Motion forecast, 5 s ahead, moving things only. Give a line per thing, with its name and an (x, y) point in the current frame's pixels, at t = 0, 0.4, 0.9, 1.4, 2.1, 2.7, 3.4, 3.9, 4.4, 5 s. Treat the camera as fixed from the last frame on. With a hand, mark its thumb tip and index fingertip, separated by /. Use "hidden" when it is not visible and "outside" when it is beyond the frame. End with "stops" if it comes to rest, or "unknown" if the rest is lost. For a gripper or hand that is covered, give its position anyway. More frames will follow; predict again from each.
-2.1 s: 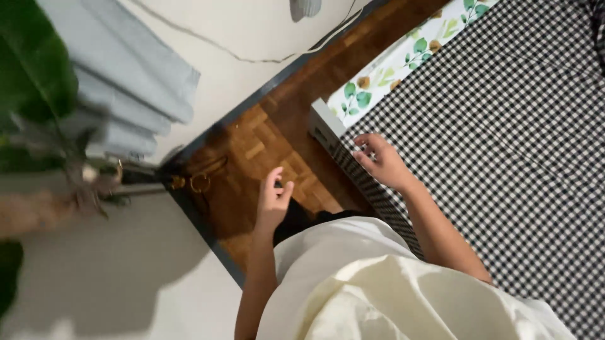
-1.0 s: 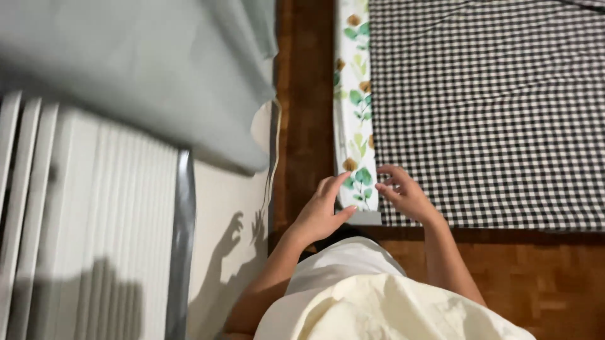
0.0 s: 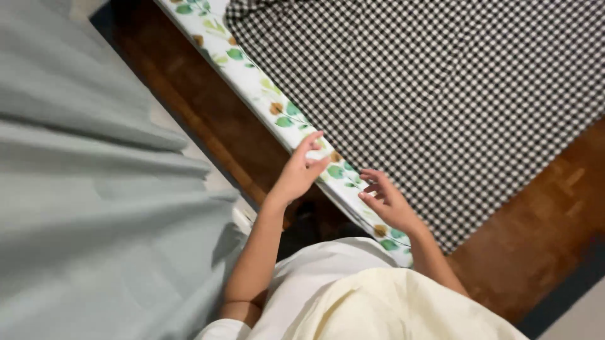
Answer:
black and white checkered blanket: (444, 80) (444, 80) (444, 80) (444, 80) (358, 45) (341, 9) (362, 52) (368, 93) (373, 80) (378, 93)
left hand: (327, 162)/(320, 134) (257, 103)/(246, 81) (220, 50)/(215, 38) (210, 28)/(205, 24) (250, 27)/(241, 20) (250, 34)/(255, 30) (239, 45)/(248, 39) (237, 68)/(248, 62) (243, 50)/(250, 48) (241, 64)/(246, 63)
right hand: (360, 197)/(363, 171) (322, 150)/(325, 130) (276, 64)/(279, 55) (260, 26)/(265, 23) (252, 3)/(260, 1) outside (301, 75)/(305, 74) (311, 121)/(303, 135) (321, 111)/(320, 116) (312, 125)/(304, 134)

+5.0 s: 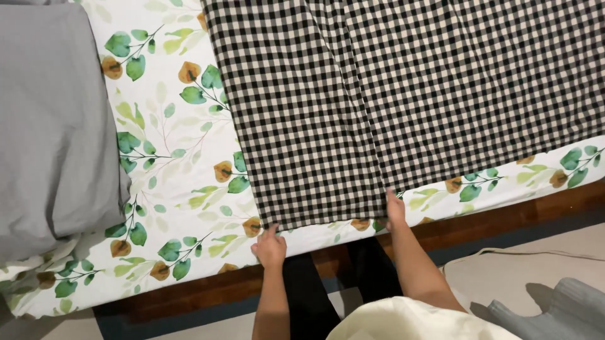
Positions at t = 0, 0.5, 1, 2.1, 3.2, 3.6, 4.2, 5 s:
left hand: (277, 234)/(277, 226) (263, 213)/(262, 219) (262, 219)/(262, 223) (264, 216)/(256, 221) (272, 217)/(262, 223) (268, 222)/(263, 229) (271, 228)/(256, 222) (319, 199)/(314, 190)
right hand: (386, 188)/(384, 197) (378, 184)/(382, 188) (387, 190)/(387, 187) (377, 197)/(384, 198) (382, 186)/(391, 193) (387, 195)/(396, 199) (373, 196)/(387, 184) (376, 191)/(381, 194)

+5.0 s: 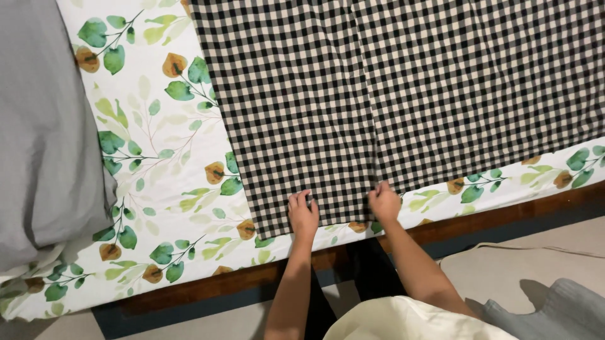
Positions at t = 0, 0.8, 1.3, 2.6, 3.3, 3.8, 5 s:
black and white checkered blanket: (397, 99) (388, 102) (378, 105) (370, 111) (377, 114) (374, 121) (367, 128)
left hand: (314, 201)/(309, 192) (309, 177)/(303, 176) (267, 170)/(265, 170) (270, 222)/(258, 223) (270, 220)/(262, 225) (265, 224)/(257, 226) (262, 224)/(259, 231)
right hand: (374, 191)/(379, 194) (300, 213)/(306, 213) (275, 220)/(282, 222) (302, 210)/(307, 203) (319, 210)/(330, 226) (310, 218)/(315, 231) (266, 245)/(271, 225)

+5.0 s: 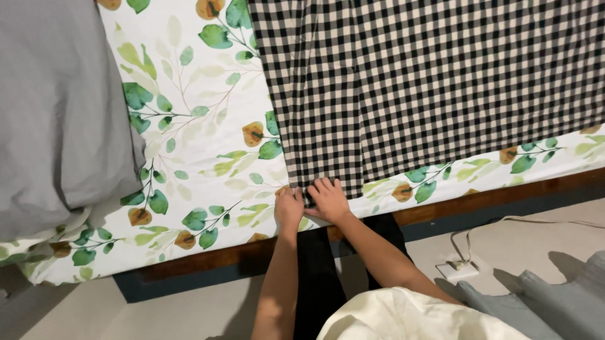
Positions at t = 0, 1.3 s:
left hand: (300, 188)/(295, 196) (289, 190)/(276, 191)
right hand: (306, 210)/(311, 190) (364, 174)/(377, 170)

